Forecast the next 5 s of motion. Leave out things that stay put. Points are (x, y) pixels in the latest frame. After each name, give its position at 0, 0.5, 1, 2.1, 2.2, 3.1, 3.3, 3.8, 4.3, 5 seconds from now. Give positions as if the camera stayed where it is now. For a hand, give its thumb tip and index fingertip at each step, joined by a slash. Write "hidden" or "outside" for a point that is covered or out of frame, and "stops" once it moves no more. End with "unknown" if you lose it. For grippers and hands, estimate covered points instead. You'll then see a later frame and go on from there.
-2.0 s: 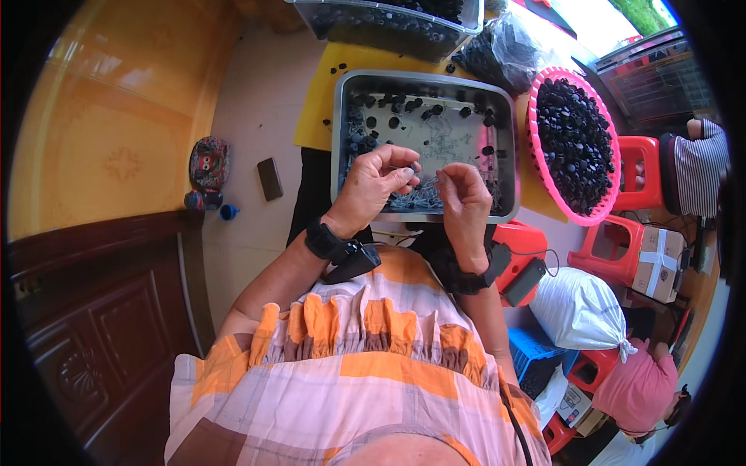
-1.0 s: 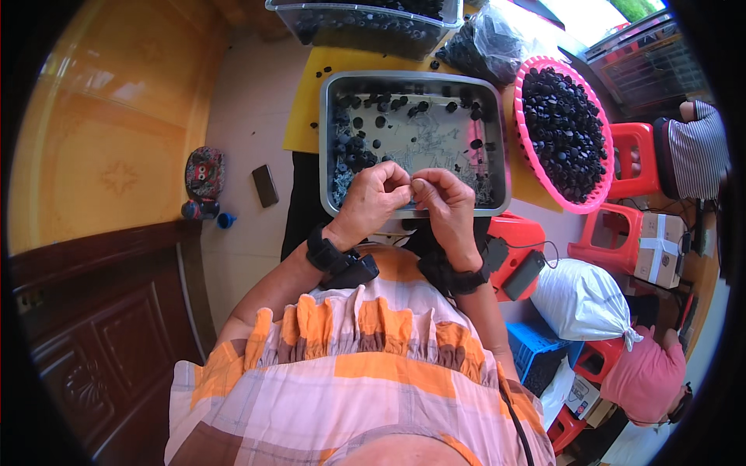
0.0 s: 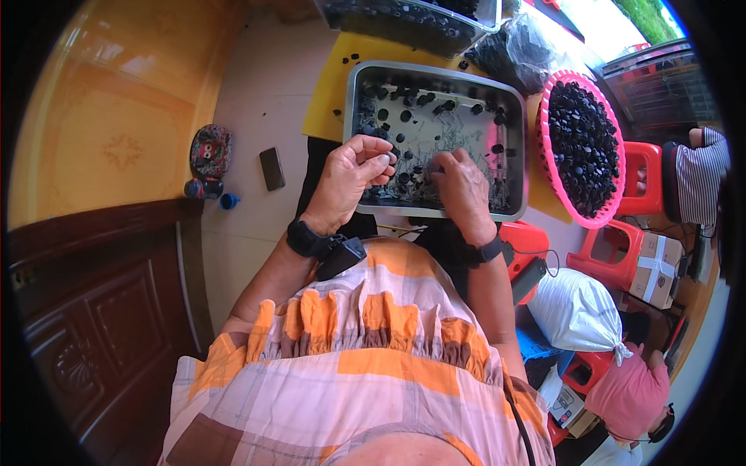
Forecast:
small black plastic base: (392, 157) (413, 171) (422, 180) (462, 178) (459, 180) (439, 183) (437, 183) (427, 185) (424, 184) (419, 190)
left hand: (387, 158)/(390, 148) (410, 176)/(413, 163) (418, 185)/(423, 173) (378, 144)/(382, 132) (383, 162)/(387, 151) (428, 193)/(433, 176) (422, 194)/(427, 177) (401, 175)/(412, 162) (398, 178)/(409, 168) (411, 195)/(417, 181)
right hand: (439, 174)/(439, 168) (439, 173)/(441, 165) (431, 186)/(435, 173) (471, 181)/(467, 169) (470, 184)/(466, 172) (449, 187)/(446, 175) (445, 188)/(443, 176) (431, 191)/(433, 180) (425, 191)/(430, 182) (422, 196)/(424, 185)

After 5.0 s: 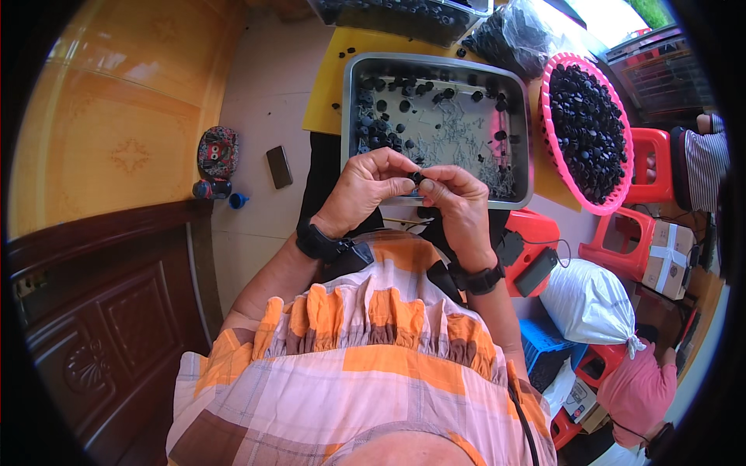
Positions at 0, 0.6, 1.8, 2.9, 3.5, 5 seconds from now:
small black plastic base: hidden hidden hidden (428, 164) (421, 161) (454, 164)
left hand: (411, 184)/(417, 170) (410, 189)/(413, 158) (410, 167)/(411, 152) (428, 167)/(430, 160) (417, 162)/(425, 154) (377, 152)/(378, 142)
right hand: (423, 185)/(424, 174) (425, 188)/(426, 181) (533, 163)/(534, 152) (440, 164)/(441, 154) (438, 166)/(439, 154) (464, 167)/(462, 156)

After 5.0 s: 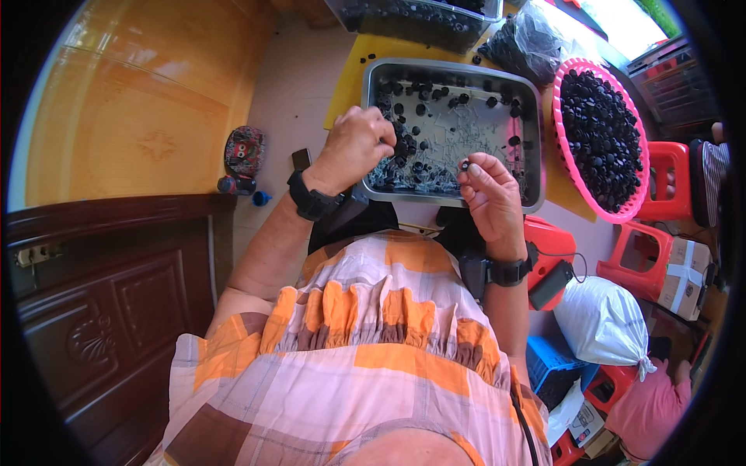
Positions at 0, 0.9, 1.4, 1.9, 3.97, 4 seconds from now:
small black plastic base: (465, 165) (442, 173) (434, 176) (430, 178) (430, 188) (433, 187)
round black plastic cap: hidden (432, 171) (421, 170) (421, 173) (427, 186) (431, 186)
left hand: (392, 152)/(394, 143) (427, 180)/(434, 164) (414, 174)/(421, 162) (408, 174)/(415, 160) (422, 194)/(424, 175) (427, 193)/(431, 174)
right hand: (475, 168)/(473, 158) (451, 176)/(449, 166) (441, 180)/(439, 170) (433, 182)/(436, 172) (435, 192)/(442, 190) (442, 191)/(449, 189)

